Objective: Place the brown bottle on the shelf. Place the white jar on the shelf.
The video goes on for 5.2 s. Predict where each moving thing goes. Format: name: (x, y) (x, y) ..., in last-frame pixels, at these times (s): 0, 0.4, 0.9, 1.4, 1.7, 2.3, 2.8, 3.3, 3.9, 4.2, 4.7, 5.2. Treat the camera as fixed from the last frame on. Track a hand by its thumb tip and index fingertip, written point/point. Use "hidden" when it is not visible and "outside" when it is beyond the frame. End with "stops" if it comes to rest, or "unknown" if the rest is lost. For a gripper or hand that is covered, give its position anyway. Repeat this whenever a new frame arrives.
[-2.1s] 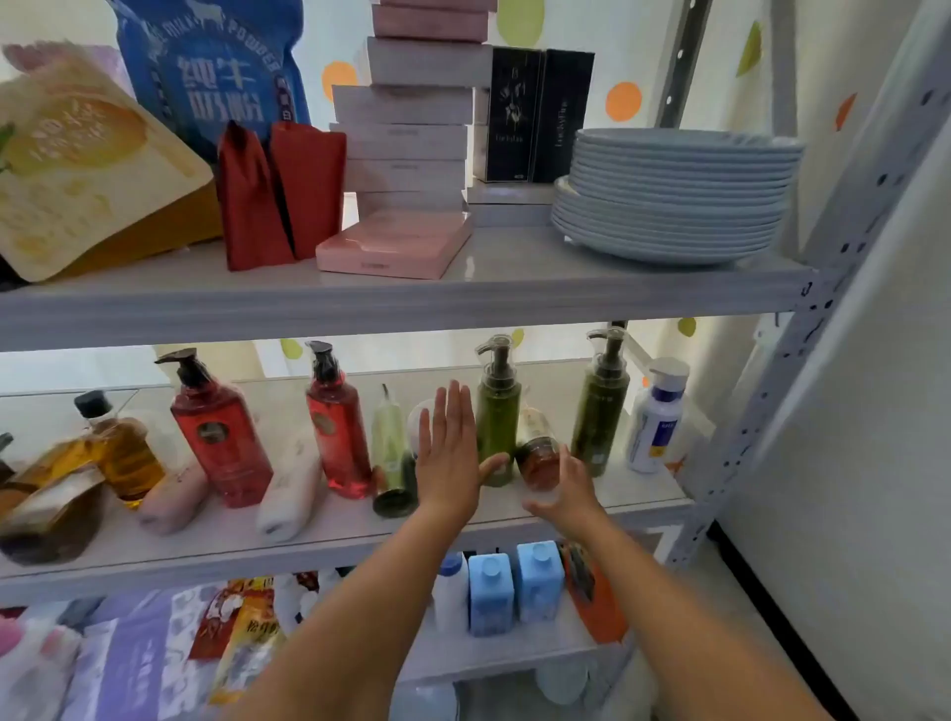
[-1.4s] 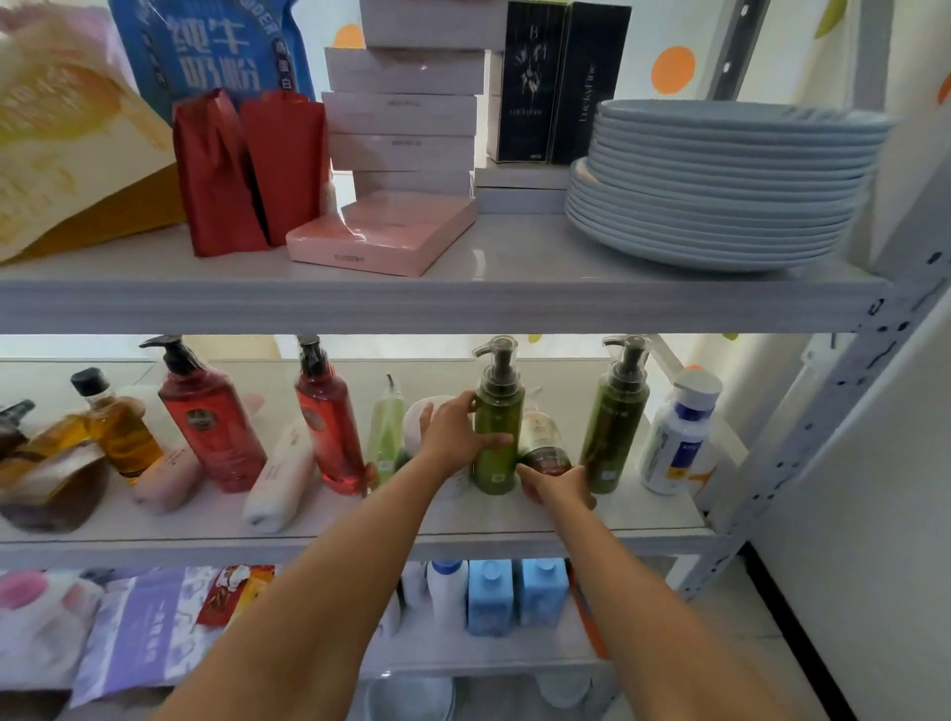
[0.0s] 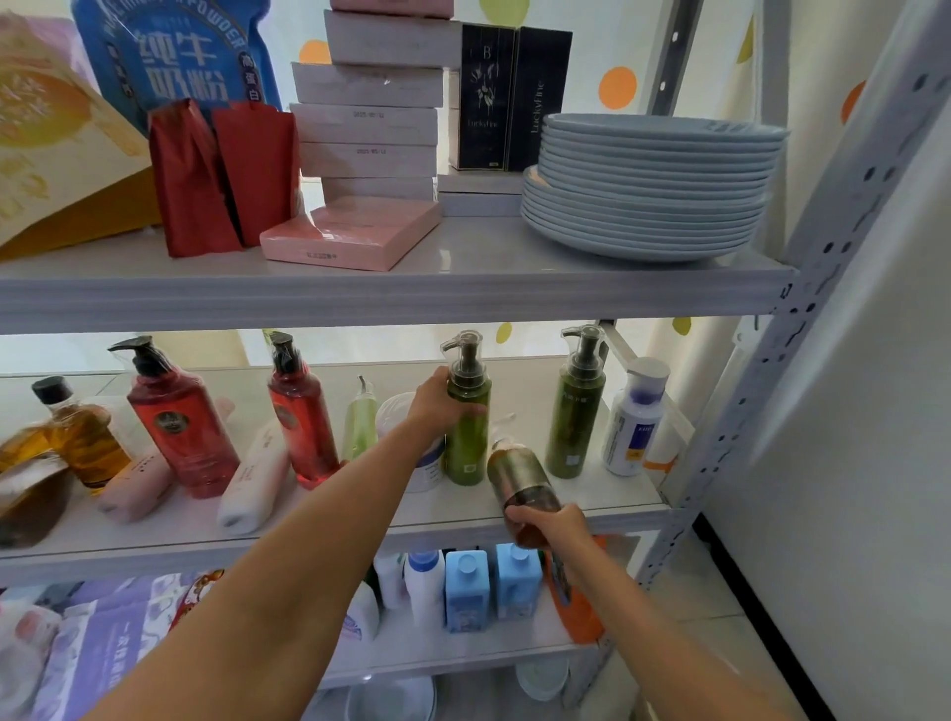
brown pump bottle with cream label: (522, 488) (531, 509) (520, 505) (535, 524) (556, 534) (560, 547) (497, 541) (473, 529) (456, 498) (433, 474) (438, 457) (438, 457)
olive green pump bottle: (467, 416) (467, 415) (468, 415) (487, 414) (513, 411) (524, 409) (511, 405) stops
white jar with purple band: (406, 434) (406, 434) (406, 434) (406, 434) (406, 434) (406, 434) (418, 441) (422, 440) (404, 420) (395, 416) (400, 417) (508, 451)
left hand: (485, 408)/(462, 382) (484, 407)/(463, 383) (483, 408)/(462, 383) (499, 407)/(477, 380) (523, 404)/(501, 378) (536, 408)/(497, 366) (441, 448)/(409, 393) (448, 448)/(384, 376) (425, 413)/(383, 362) (413, 403)/(368, 350) (423, 406)/(377, 344) (531, 447)/(488, 375)
right hand: (496, 507)/(538, 511) (515, 533)/(530, 532) (507, 499)/(509, 520) (524, 541)/(526, 539) (545, 562)/(546, 550) (549, 572)/(549, 560) (485, 567)/(488, 558) (460, 536)/(464, 546) (432, 488)/(469, 508) (420, 460)/(451, 480) (420, 455)/(453, 427) (479, 490)/(521, 453)

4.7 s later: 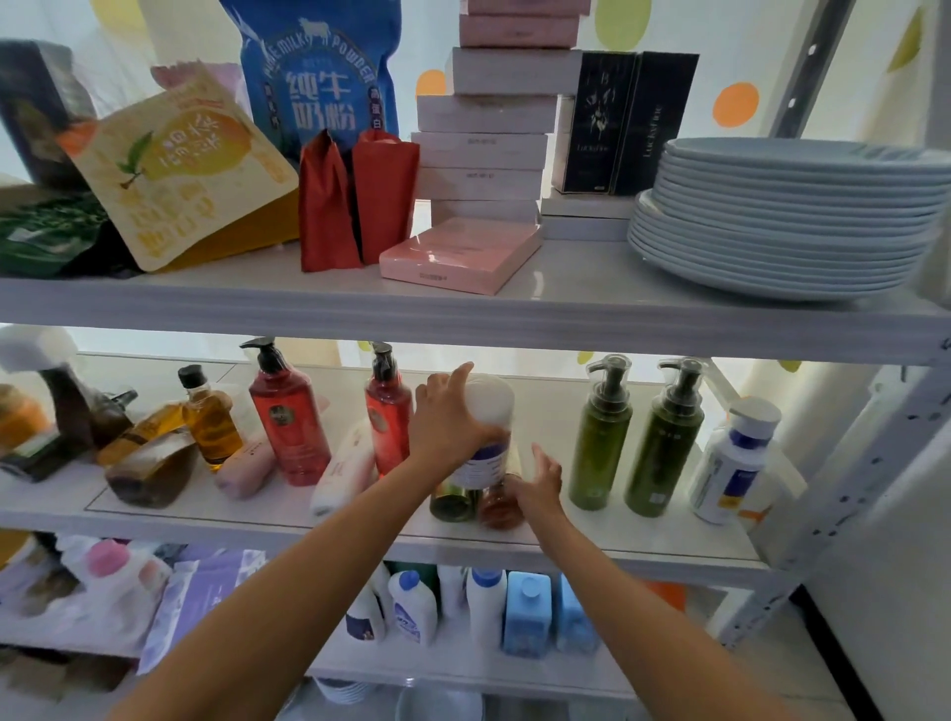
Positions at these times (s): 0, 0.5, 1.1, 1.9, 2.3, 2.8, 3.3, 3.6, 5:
olive green pump bottle: (600, 440) (600, 440) (612, 440) (575, 438) (580, 428) stops
dark green pump bottle: (666, 446) (666, 446) (666, 446) (666, 446) (666, 446) (666, 428) (639, 418) (626, 414) (619, 432)
white jar with purple band: (481, 433) (595, 482) (685, 529) (674, 529) (702, 527) (701, 525) (677, 499) (671, 491) (671, 481)
left hand: (508, 426)/(468, 360) (618, 481)/(575, 400) (633, 446)/(590, 414) (586, 438)/(552, 416) (638, 463)/(610, 426) (691, 435)/(653, 407) (658, 432)/(618, 402) (645, 417)/(608, 391) (609, 418)/(590, 416)
right hand: (499, 473)/(533, 448) (558, 518)/(603, 484) (648, 551)/(710, 528) (635, 555)/(700, 527) (660, 551)/(726, 527) (663, 547)/(728, 521) (650, 528)/(704, 508) (639, 521)/(698, 504) (617, 486)/(624, 487)

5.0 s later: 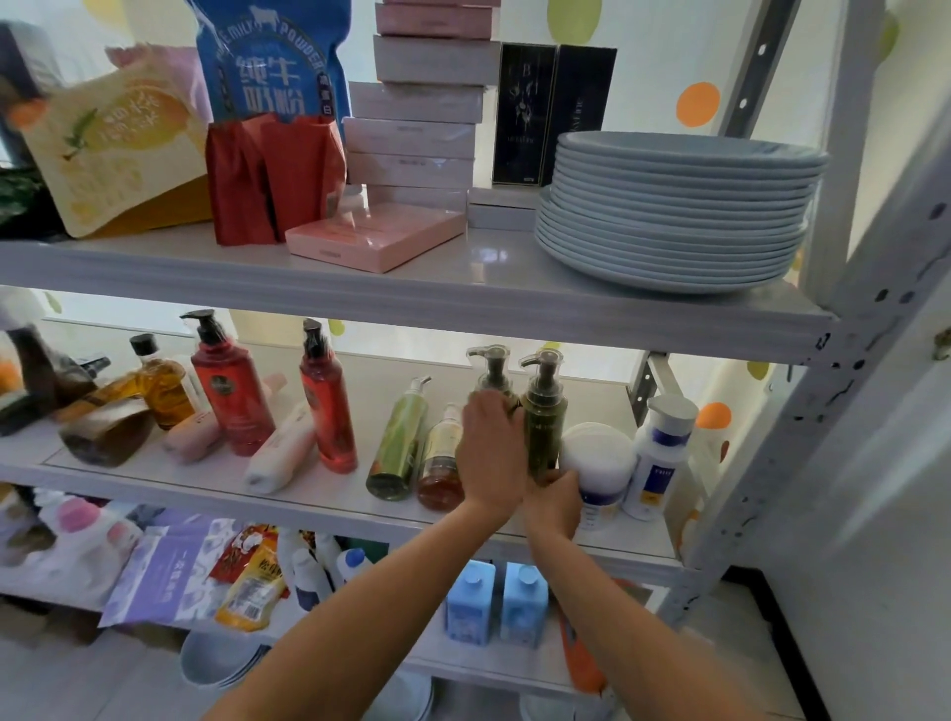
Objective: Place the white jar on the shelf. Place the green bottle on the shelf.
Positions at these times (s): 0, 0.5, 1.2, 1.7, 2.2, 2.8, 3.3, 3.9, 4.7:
brown pump bottle with cream label: (441, 462) (443, 442) (416, 455) (412, 431) (381, 425) (377, 427) (403, 439) (386, 450) (386, 450)
light green pump bottle: (398, 443) (398, 443) (389, 429) (397, 430) (380, 481) (395, 482) (440, 445) stops
white lotion bottle: (282, 449) (282, 449) (282, 449) (282, 449) (282, 449) (282, 449) (282, 449) (282, 449) (298, 434)
left hand: (517, 405)/(500, 402) (467, 469)/(429, 434) (393, 468)/(365, 446) (378, 432)/(389, 459) (386, 423)/(381, 435) (377, 434)/(380, 441) (409, 445)/(402, 461) (270, 467)/(278, 483) (210, 397)/(183, 373)
right hand: (533, 474)/(541, 476) (462, 481)/(465, 505) (397, 449)/(433, 478) (399, 425)/(437, 455) (348, 481)/(393, 471) (377, 477)/(418, 443) (419, 504)/(461, 454) (311, 475)/(317, 467) (246, 443)/(313, 462)

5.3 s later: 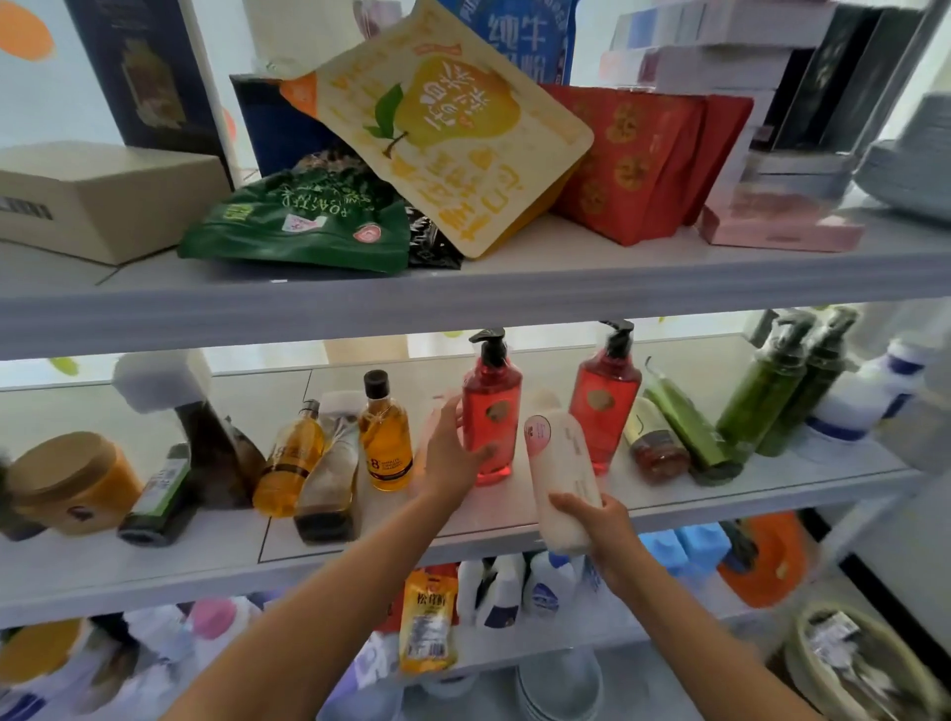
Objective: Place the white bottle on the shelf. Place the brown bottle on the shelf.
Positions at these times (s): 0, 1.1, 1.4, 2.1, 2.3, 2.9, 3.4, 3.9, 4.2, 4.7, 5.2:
white lotion bottle: (560, 476) (607, 565) (537, 544) (487, 468) stops
red pump bottle: (490, 415) (545, 408) stops
brown spray bottle: (330, 483) (330, 483) (330, 483) (330, 483) (330, 483) (333, 465) (332, 458) (302, 436) (303, 446) (317, 464) (391, 450)
amber bottle with silver cap: (291, 462) (291, 462) (291, 462) (291, 462) (291, 462) (291, 462) (291, 462) (291, 459) (300, 452) (305, 462) (320, 464)
left hand: (498, 441)/(463, 396) (519, 428)/(500, 403) (467, 468)/(457, 418) (450, 547)/(436, 487) (459, 554)/(440, 485) (361, 489)/(293, 488) (331, 490)/(302, 492) (299, 517)/(273, 456) (284, 483)/(299, 448) (283, 493)/(284, 443) (304, 498)/(298, 448)
right hand: (545, 498)/(562, 498) (606, 621)/(596, 591) (530, 594)/(530, 574) (467, 473)/(492, 481) (464, 469)/(503, 478) (385, 469)/(382, 460) (299, 476)/(332, 491) (277, 444)/(306, 441) (282, 453)/(307, 453) (296, 482)/(327, 461) (370, 484)/(396, 465)

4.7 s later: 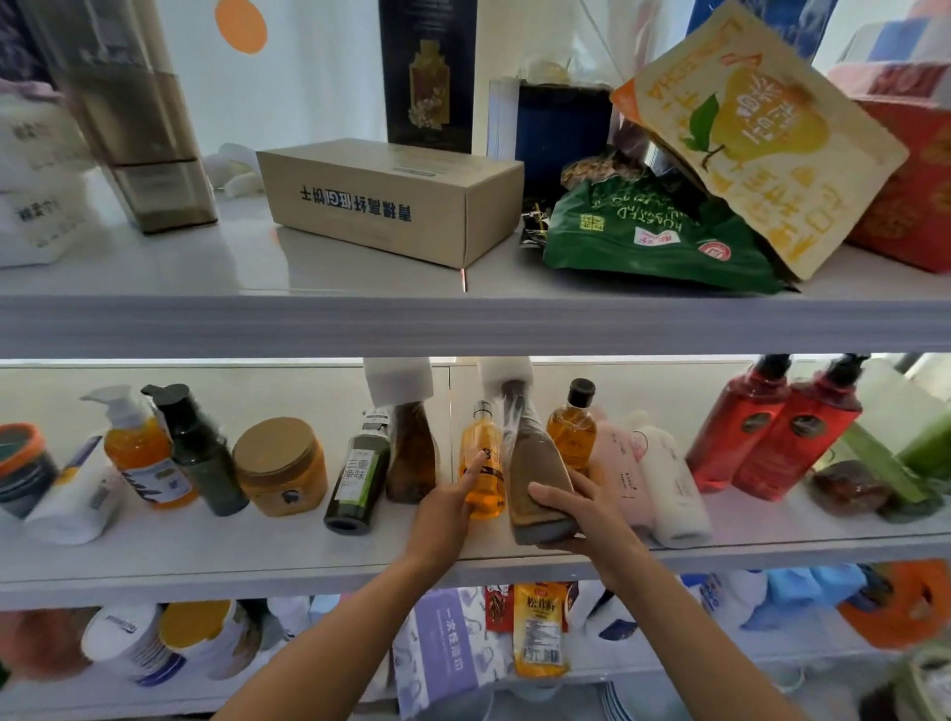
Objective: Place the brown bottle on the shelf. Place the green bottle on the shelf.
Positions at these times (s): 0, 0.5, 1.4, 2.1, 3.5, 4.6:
brown spray bottle: (535, 470) (647, 466) (564, 449) (463, 473) (497, 485) (497, 485)
amber bottle with silver cap: (481, 462) (496, 465) (507, 455) stops
golden jar with tan lid: (279, 465) (279, 465) (279, 465) (279, 465) (292, 452) (281, 446)
left hand: (470, 492)/(476, 444) (488, 499)/(488, 450) (482, 494)/(466, 465) (388, 504)/(389, 492) (278, 521)/(289, 455) (283, 480)/(290, 472)
right hand: (527, 487)/(536, 467) (663, 503)/(634, 480) (572, 471)/(566, 453) (444, 477)/(467, 486) (305, 506)/(351, 502) (313, 492)/(342, 492)

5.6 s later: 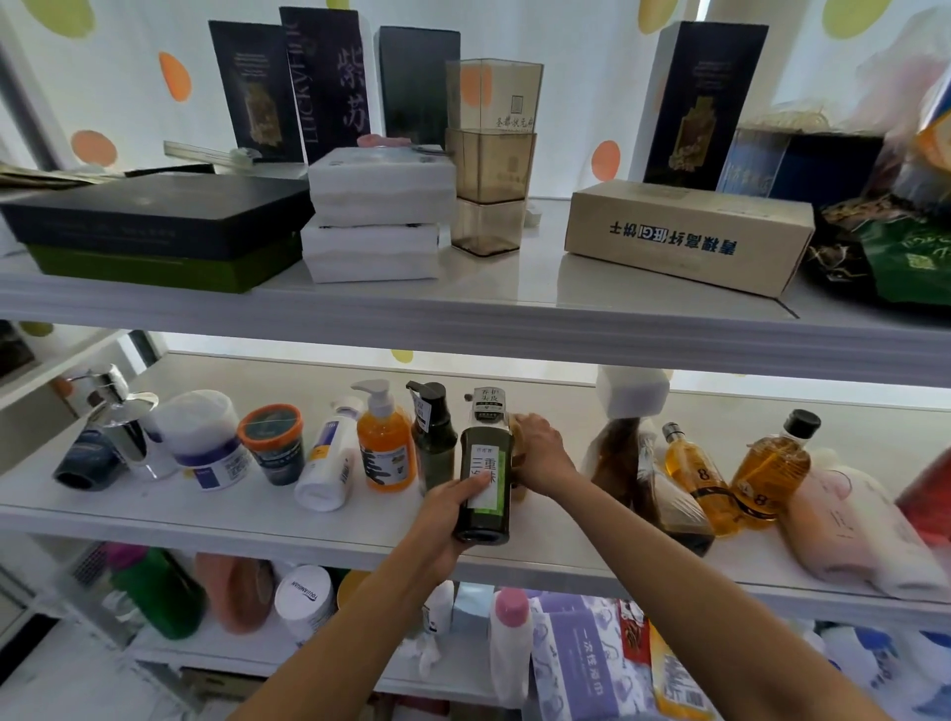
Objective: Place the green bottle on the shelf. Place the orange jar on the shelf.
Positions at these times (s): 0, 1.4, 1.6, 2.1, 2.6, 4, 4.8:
golden jar with tan lid: (519, 464) (551, 456) stops
dark jar with orange lid: (273, 443) (273, 443) (273, 443) (273, 443) (273, 443) (278, 437) (278, 419)
left hand: (491, 477)/(494, 475) (466, 493)/(479, 497) (438, 515)/(450, 531) (290, 529)/(275, 522) (234, 489)/(225, 434) (274, 453)/(262, 406) (259, 412)/(259, 383)
right hand: (495, 472)/(507, 423) (485, 526)/(501, 486) (482, 528)/(501, 496) (338, 509)/(355, 498) (296, 468)/(357, 487) (294, 466)/(353, 472) (261, 448)/(313, 406)

